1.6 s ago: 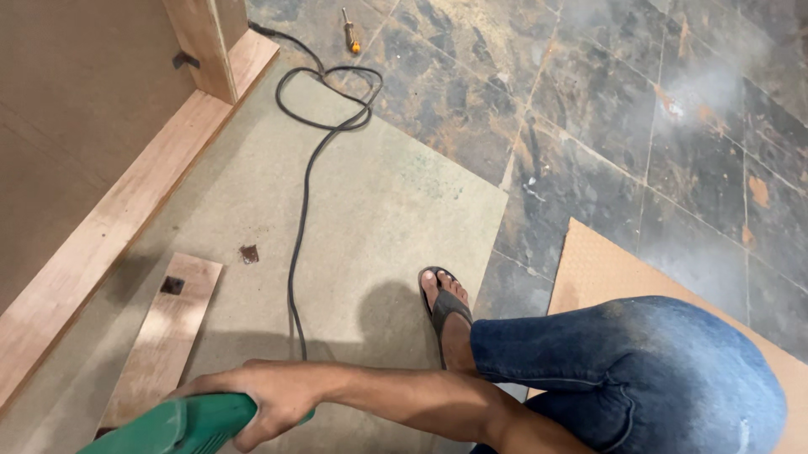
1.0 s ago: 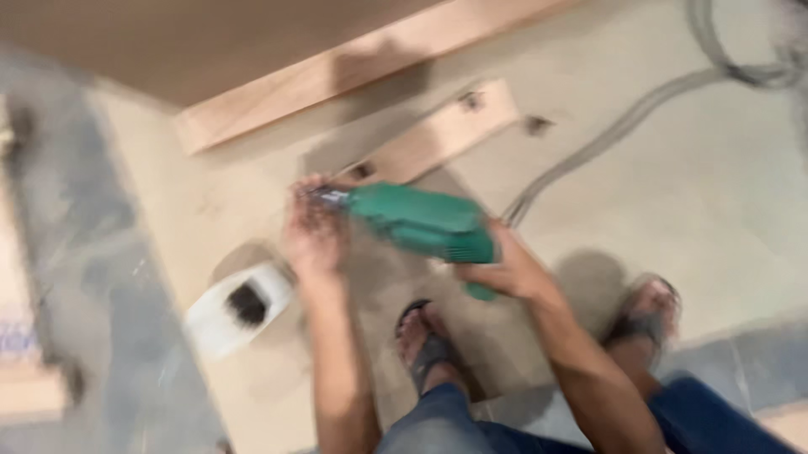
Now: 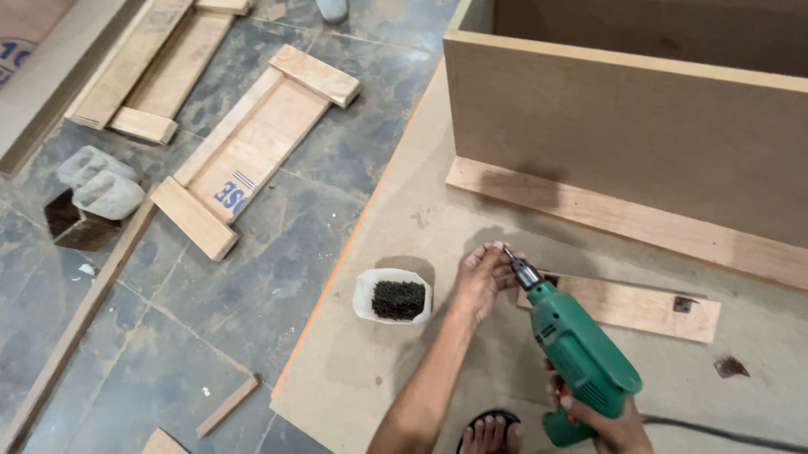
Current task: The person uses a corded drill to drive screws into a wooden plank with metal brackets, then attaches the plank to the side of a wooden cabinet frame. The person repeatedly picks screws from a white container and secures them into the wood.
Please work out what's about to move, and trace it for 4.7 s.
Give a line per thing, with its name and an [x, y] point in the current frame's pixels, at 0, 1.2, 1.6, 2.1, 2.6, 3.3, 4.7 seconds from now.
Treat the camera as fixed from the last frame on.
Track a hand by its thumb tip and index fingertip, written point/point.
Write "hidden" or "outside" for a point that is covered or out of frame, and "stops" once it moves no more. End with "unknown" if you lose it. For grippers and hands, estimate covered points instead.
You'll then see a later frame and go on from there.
green corded drill: [578, 349] [591, 338] [596, 338] [584, 338] [547, 363] [610, 391] [757, 440]
small metal angle bracket: [730, 367] [730, 367] [730, 367] [730, 367] [730, 367] [730, 367] [605, 316]
small black screw: [506, 250] [522, 238] [525, 238] [517, 238] [484, 273] [540, 278] [705, 292]
left hand: [499, 246]/[506, 249] [410, 316]/[411, 308] [413, 319]/[409, 308] [400, 315]/[395, 313] [459, 299]/[462, 303] [533, 373]/[531, 369] [599, 317]/[600, 306]
right hand: [564, 402]/[561, 361] [580, 387]/[572, 349] [583, 387]/[574, 352] [570, 384]/[571, 351] [556, 423]/[543, 373] [617, 452]/[598, 404] outside/[713, 428]

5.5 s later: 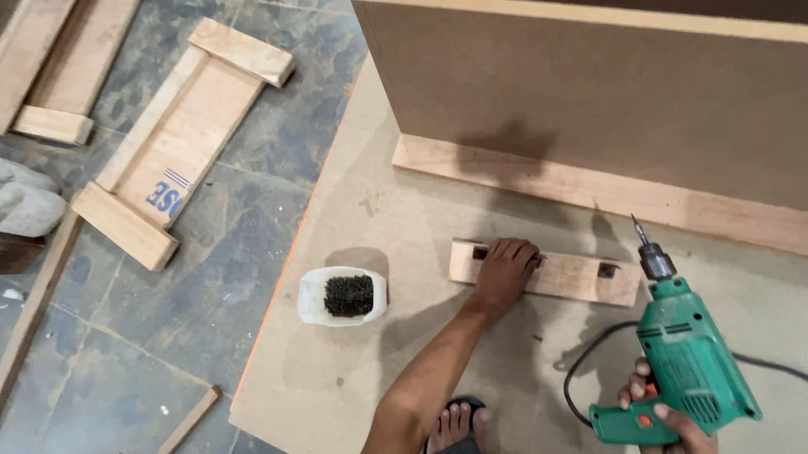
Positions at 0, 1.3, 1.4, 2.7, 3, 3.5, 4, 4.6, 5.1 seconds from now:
green corded drill: [688, 359] [644, 416] [634, 416] [617, 403] [615, 401] [612, 395] [604, 382] [598, 380] [597, 380]
small metal angle bracket: [539, 260] [557, 275] [556, 274] [555, 275] [553, 275] [553, 274] [554, 280] stops
small black screw: [634, 219] [573, 308] [562, 310] [555, 304] [554, 303] [556, 299] stops
left hand: [538, 267]/[538, 257] [547, 299]/[546, 287] [547, 299]/[546, 288] [544, 305]/[544, 291] [544, 305]/[544, 291] [545, 306]/[545, 294] stops
right hand: [660, 410]/[659, 355] outside/[673, 407] outside/[660, 404] outside/[645, 394] outside/[644, 392] outside/[642, 385] [613, 448]/[635, 371] [606, 442]/[628, 369] [604, 445]/[627, 369]

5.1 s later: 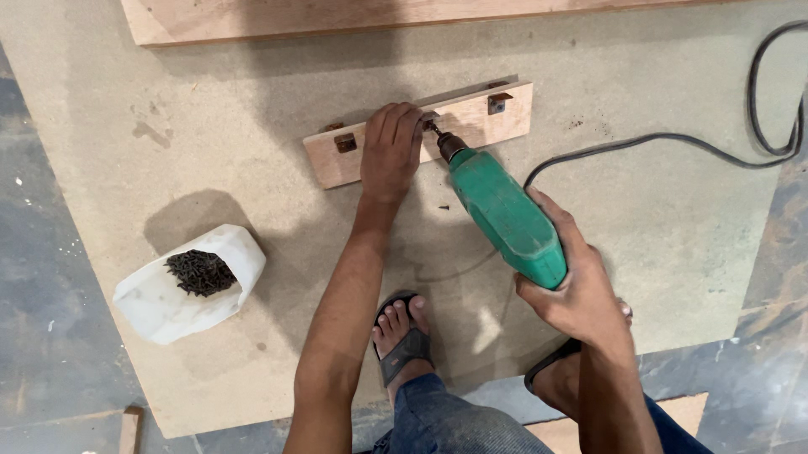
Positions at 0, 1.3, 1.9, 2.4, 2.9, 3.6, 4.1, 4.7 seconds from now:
green corded drill: [505, 217] [496, 198] [494, 198] [434, 181] [463, 180] [464, 175] [519, 166] [586, 175]
small metal angle bracket: [429, 121] [431, 118] [430, 113] [379, 102] [403, 94] [408, 94] stops
left hand: [421, 125]/[418, 111] [421, 123]/[419, 109] [421, 121]/[419, 106] [420, 100]/[422, 74] [399, 119]/[388, 109] [406, 92]/[409, 74] [408, 102]/[395, 88] [412, 140]/[407, 111]
right hand: [525, 283]/[535, 193] [526, 267]/[522, 162] [535, 258]/[522, 163] [480, 232]/[459, 132] [498, 212]/[481, 136] [519, 240]/[482, 138] [558, 233]/[549, 137] [584, 244]/[600, 191]

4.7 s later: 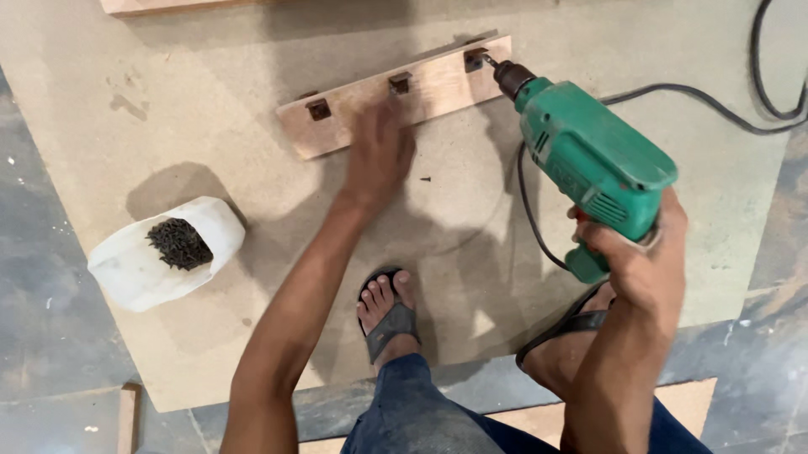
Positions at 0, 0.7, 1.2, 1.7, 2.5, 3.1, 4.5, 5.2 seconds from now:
green corded drill: [591, 158] [552, 185] [537, 194] [484, 187] [476, 178] [469, 172] [474, 137] [570, 181]
short wooden plank with metal brackets: [398, 96] [398, 96] [398, 96] [398, 96] [398, 96] [398, 96] [398, 96] [345, 108]
small metal angle bracket: [400, 83] [400, 83] [400, 83] [400, 83] [400, 83] [400, 83] [400, 83] [358, 140]
small black screw: [425, 179] [405, 122] [404, 127] [402, 105] [393, 94] [373, 94] hidden hidden
left hand: [410, 130]/[404, 99] [396, 117]/[405, 111] [388, 115]/[400, 117] [408, 104]/[421, 106] [411, 99]/[423, 97] [384, 93]/[383, 60] [392, 79]/[386, 35] [346, 162]/[315, 143]
right hand: [590, 231]/[606, 174] [579, 259]/[569, 199] [561, 264]/[552, 211] [508, 248]/[513, 169] [502, 240]/[499, 153] [493, 232]/[490, 139] [517, 190]/[467, 102] [563, 247]/[587, 187]

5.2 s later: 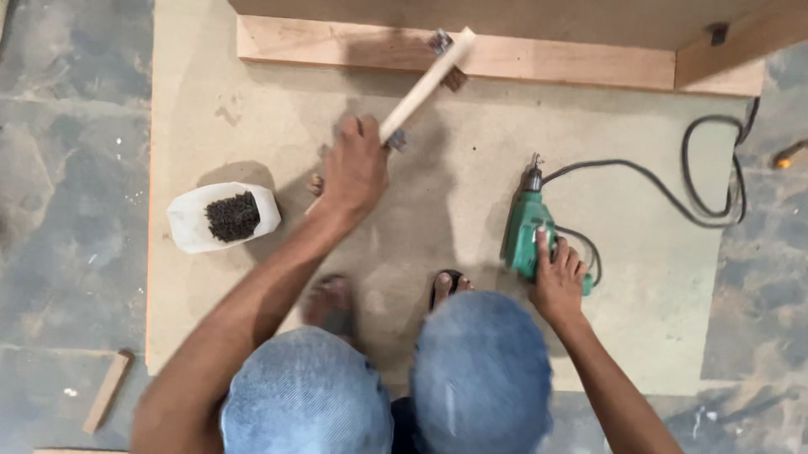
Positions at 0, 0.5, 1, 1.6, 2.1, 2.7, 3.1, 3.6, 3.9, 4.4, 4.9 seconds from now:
short wooden plank with metal brackets: [394, 120] [317, 77] outside outside outside outside outside [304, 1] outside outside outside
small metal angle bracket: [396, 139] [314, 59] hidden hidden hidden hidden hidden hidden hidden hidden hidden
left hand: [386, 151]/[373, 134] [317, 84]/[297, 81] outside outside outside outside outside outside outside outside outside/[286, 3]
right hand: [527, 284]/[540, 229] [359, 79]/outside [297, 35]/[295, 10] [302, 37]/[308, 42] [283, 36]/[304, 17] [303, 64]/[301, 37] [307, 72]/[314, 38] [313, 76]/[317, 45] [313, 73]/[314, 43] [317, 74]/[313, 45] [303, 69]/[315, 43]

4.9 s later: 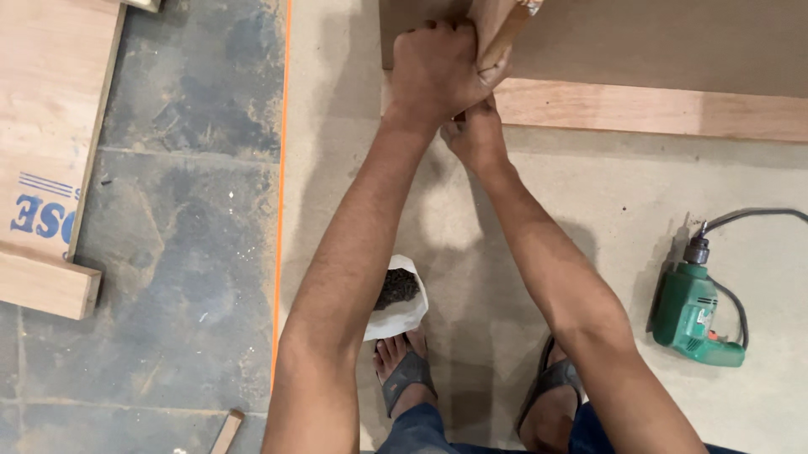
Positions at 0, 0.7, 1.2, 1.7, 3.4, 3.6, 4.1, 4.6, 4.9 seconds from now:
green corded drill: [688, 311] [688, 311] [688, 311] [688, 311] [688, 311] [688, 311] [539, 301] [491, 270] [491, 270]
short wooden plank with metal brackets: [499, 35] [487, 47] [473, 76] hidden [425, 136] [395, 92] [419, 113] [423, 123] [415, 136]
left hand: [510, 45]/[460, 70] [519, 52]/[462, 52] [478, 87]/[468, 59] unknown
right hand: [446, 122]/[461, 90] [463, 117]/[461, 113] [466, 110]/[466, 112] [367, 305]/[358, 295] [658, 283]/[666, 275] [701, 295]/[702, 296] [576, 254]/[578, 253] [531, 180]/[530, 171] [512, 167]/[516, 159]

